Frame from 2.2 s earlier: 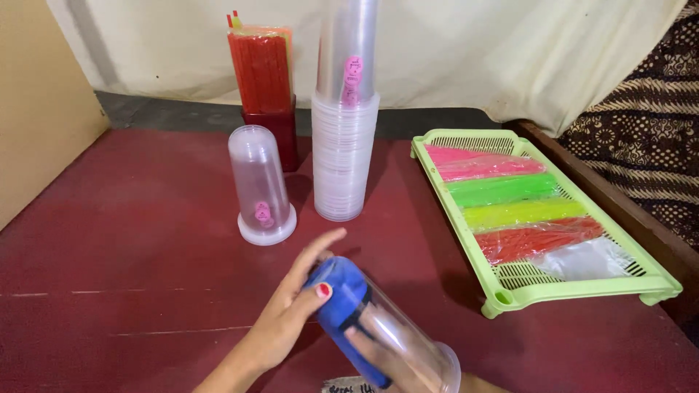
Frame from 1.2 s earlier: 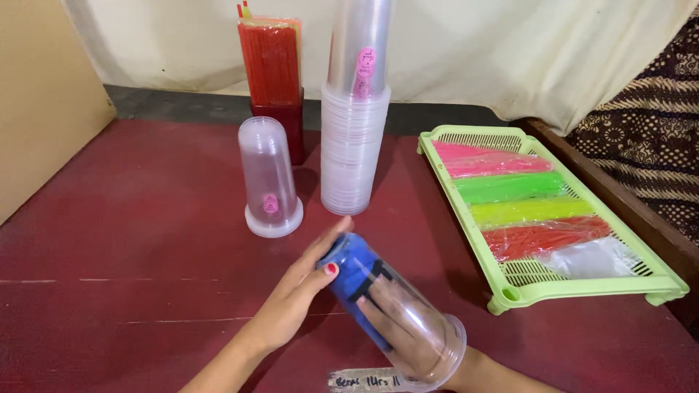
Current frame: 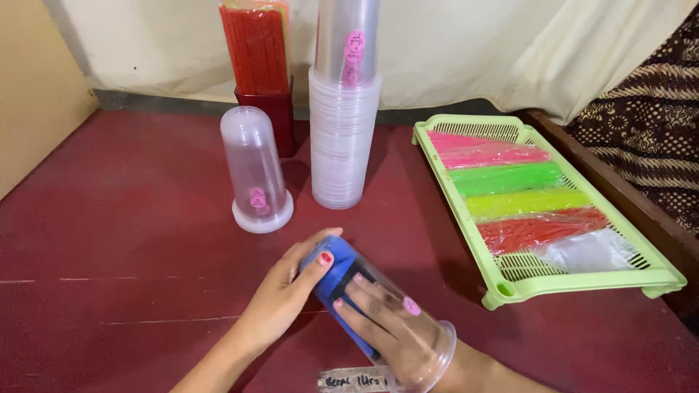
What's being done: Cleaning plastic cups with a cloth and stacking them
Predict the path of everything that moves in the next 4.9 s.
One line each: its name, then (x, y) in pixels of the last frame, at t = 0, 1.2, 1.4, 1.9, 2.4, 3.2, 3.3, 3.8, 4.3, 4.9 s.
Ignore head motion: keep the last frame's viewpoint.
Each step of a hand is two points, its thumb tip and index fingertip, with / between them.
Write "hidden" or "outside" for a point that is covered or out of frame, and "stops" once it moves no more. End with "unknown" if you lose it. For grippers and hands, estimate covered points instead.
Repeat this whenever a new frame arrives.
clear plastic cup with pink sticker: (378, 312) (365, 327) (366, 327) (369, 330) (381, 323) (386, 323) (386, 322) (368, 315) (336, 303) (277, 244)
blue cloth with black trim: (341, 289) (331, 307) (334, 309) (334, 311) (345, 300) (349, 301) (349, 302) (339, 298) (328, 300) (341, 284)
left hand: (329, 256)/(341, 231) (323, 251)/(324, 265) (318, 259)/(318, 262) (314, 256)/(312, 261) (330, 265)/(332, 251) (342, 270)/(352, 249) (341, 276)/(356, 242) (328, 258)/(335, 224) (303, 240)/(301, 209) (248, 211)/(222, 185)
right hand: (351, 358)/(339, 306) (370, 378)/(327, 314) (353, 358)/(328, 318) (347, 366)/(336, 307) (372, 341)/(352, 305) (353, 370)/(357, 317) (353, 377)/(358, 298) (387, 358)/(341, 309) (343, 370)/(324, 323) (396, 336)/(340, 302)

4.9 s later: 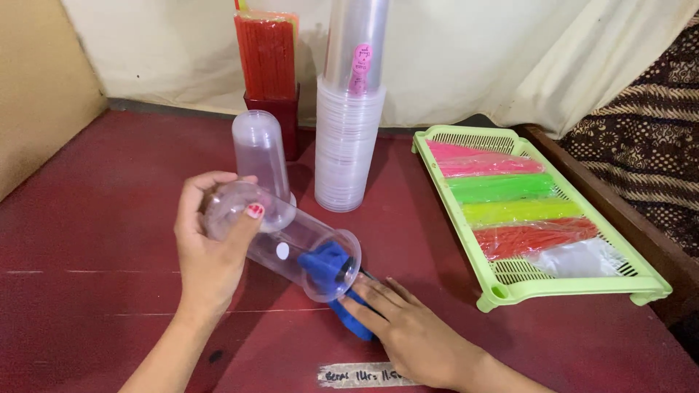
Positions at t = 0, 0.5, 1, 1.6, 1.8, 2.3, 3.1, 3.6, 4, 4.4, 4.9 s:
clear plastic cup with pink sticker: (284, 240) (278, 215) (287, 257) (295, 267) (316, 263) (337, 243) (315, 235) (324, 246) (316, 244) (352, 244) (387, 225)
blue cloth with black trim: (341, 284) (350, 276) (369, 277) (379, 261) (383, 259) (416, 262) (425, 286) (438, 306) (407, 302) (410, 283) (422, 269)
left hand: (258, 208)/(234, 183) (215, 195)/(200, 178) (242, 202)/(243, 174) (318, 252)/(277, 196) (343, 269)/(307, 208) (351, 277)/(312, 216) (321, 256)/(283, 207) (312, 253)/(280, 209) (319, 263)/(283, 219) (327, 288)/(323, 224) (324, 263)/(326, 229)
right hand: (393, 336)/(340, 301) (390, 319)/(348, 283) (369, 306)/(389, 283) (400, 291)/(375, 242) (400, 289)/(388, 234) (428, 240)/(419, 212) (434, 268)/(394, 254) (454, 291)/(412, 273) (422, 292)/(389, 259) (417, 258)/(407, 242) (420, 261)/(433, 244)

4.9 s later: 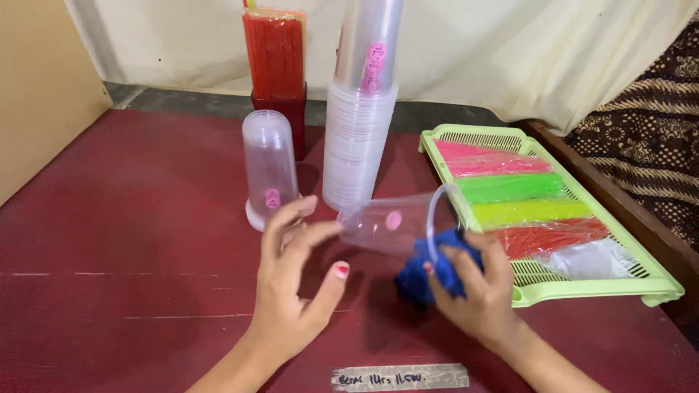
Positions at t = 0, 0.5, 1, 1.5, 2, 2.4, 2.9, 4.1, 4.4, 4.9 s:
clear plastic cup with pink sticker: (399, 226) (382, 262) (381, 265) (383, 275) (379, 270) (372, 271) (372, 262) (369, 265) (366, 267) (372, 270)
blue cloth with black trim: (435, 271) (412, 303) (406, 303) (415, 305) (408, 307) (407, 296) (403, 298) (397, 299) (398, 295) (398, 308)
left hand: (341, 266)/(343, 231) (396, 313)/(394, 297) (388, 308)/(378, 303) (375, 318)/(375, 308) (391, 323)/(372, 318) (385, 334)/(373, 320) (393, 311)/(378, 301) (384, 311)/(372, 302) (374, 319)/(362, 316) (383, 316)/(371, 313)
right hand: (433, 263)/(446, 246) (396, 316)/(411, 298) (408, 314)/(406, 300) (418, 321)/(410, 304) (402, 325)/(400, 308) (410, 314)/(402, 302) (396, 312)/(401, 296) (391, 308)/(393, 295) (402, 309)/(392, 300) (392, 319)/(394, 305)

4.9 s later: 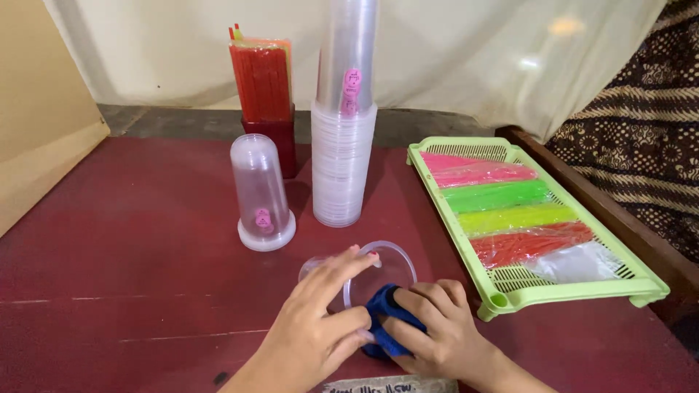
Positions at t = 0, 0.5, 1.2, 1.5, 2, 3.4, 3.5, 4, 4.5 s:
clear plastic cup with pink sticker: (363, 284) (351, 293) (358, 297) (362, 280) (356, 294) (339, 312) (336, 313) (334, 318) (352, 298)
blue cloth with black trim: (390, 321) (389, 312) (392, 327) (394, 313) (395, 315) (398, 334) (398, 334) (409, 322) (416, 284)
left hand: (374, 329)/(362, 327) (352, 358)/(342, 351) (374, 356)/(364, 353) (383, 350)/(374, 326) (370, 359)/(353, 347) (353, 370)/(357, 250) (342, 358)/(356, 256) (336, 340)/(352, 259) (317, 269)/(334, 248)
right hand: (385, 332)/(386, 318) (391, 316)/(386, 321) (392, 342)/(387, 335) (390, 325)/(391, 312) (395, 321)/(392, 322) (391, 307)/(386, 294) (392, 301)/(384, 293) (397, 318)/(398, 281) (417, 291)/(429, 250)

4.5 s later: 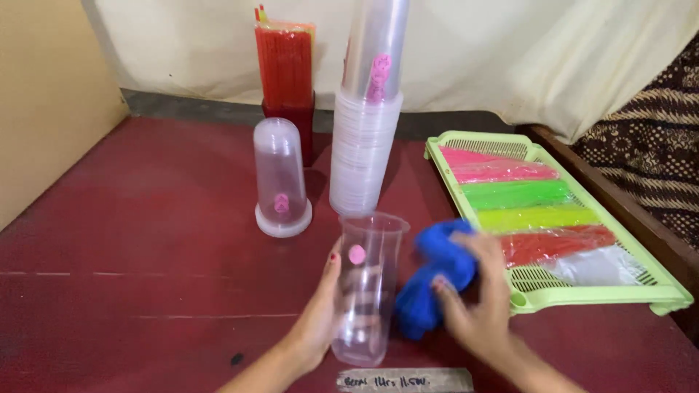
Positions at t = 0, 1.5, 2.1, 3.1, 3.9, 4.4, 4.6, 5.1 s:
clear plastic cup with pink sticker: (367, 288) (367, 287) (371, 249) (392, 250) (383, 241) (381, 237) (381, 236) (387, 235)
blue cloth with black trim: (434, 277) (417, 270) (372, 338) (399, 305) (398, 304) (404, 295) (412, 292) (414, 290)
left hand: (335, 257)/(350, 238) (362, 275)/(372, 258) (345, 258)/(355, 253) (382, 325)/(371, 255) (381, 314)/(359, 235) (372, 305)/(353, 228) (377, 307)/(350, 226) (383, 304)/(353, 223)
right hand: (434, 284)/(448, 244) (405, 283)/(410, 252) (374, 358)/(363, 324) (393, 319)/(392, 282) (394, 319)/(388, 282) (398, 307)/(388, 287) (403, 304)/(396, 281) (404, 301)/(400, 275)

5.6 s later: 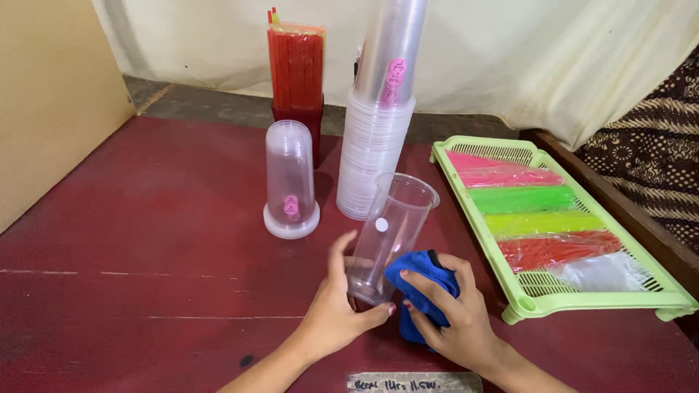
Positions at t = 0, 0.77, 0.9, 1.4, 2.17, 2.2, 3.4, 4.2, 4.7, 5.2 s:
clear plastic cup with pink sticker: (392, 238) (378, 234) (365, 251) (333, 257) (328, 273) (328, 272) (343, 266) (362, 261) (352, 267) (363, 269)
blue cloth with black trim: (422, 291) (429, 295) (427, 297) (441, 305) (427, 328) (427, 329) (425, 294) (446, 304) (443, 309) (430, 304)
left hand: (391, 307)/(358, 242) (388, 295)/(368, 231) (390, 297)/(371, 234) (380, 290)/(383, 253) (382, 307)/(395, 271) (378, 308)/(395, 271) (401, 304)/(405, 260) (353, 259)/(327, 212) (282, 209)/(292, 203) (296, 222)/(316, 214)
right hand: (410, 302)/(407, 275) (414, 304)/(411, 279) (413, 307)/(409, 280) (431, 320)/(431, 286) (414, 327)/(404, 305) (411, 331)/(402, 309) (410, 305)/(405, 293) (429, 305)/(431, 282) (458, 310)/(474, 283) (427, 314)/(444, 294)

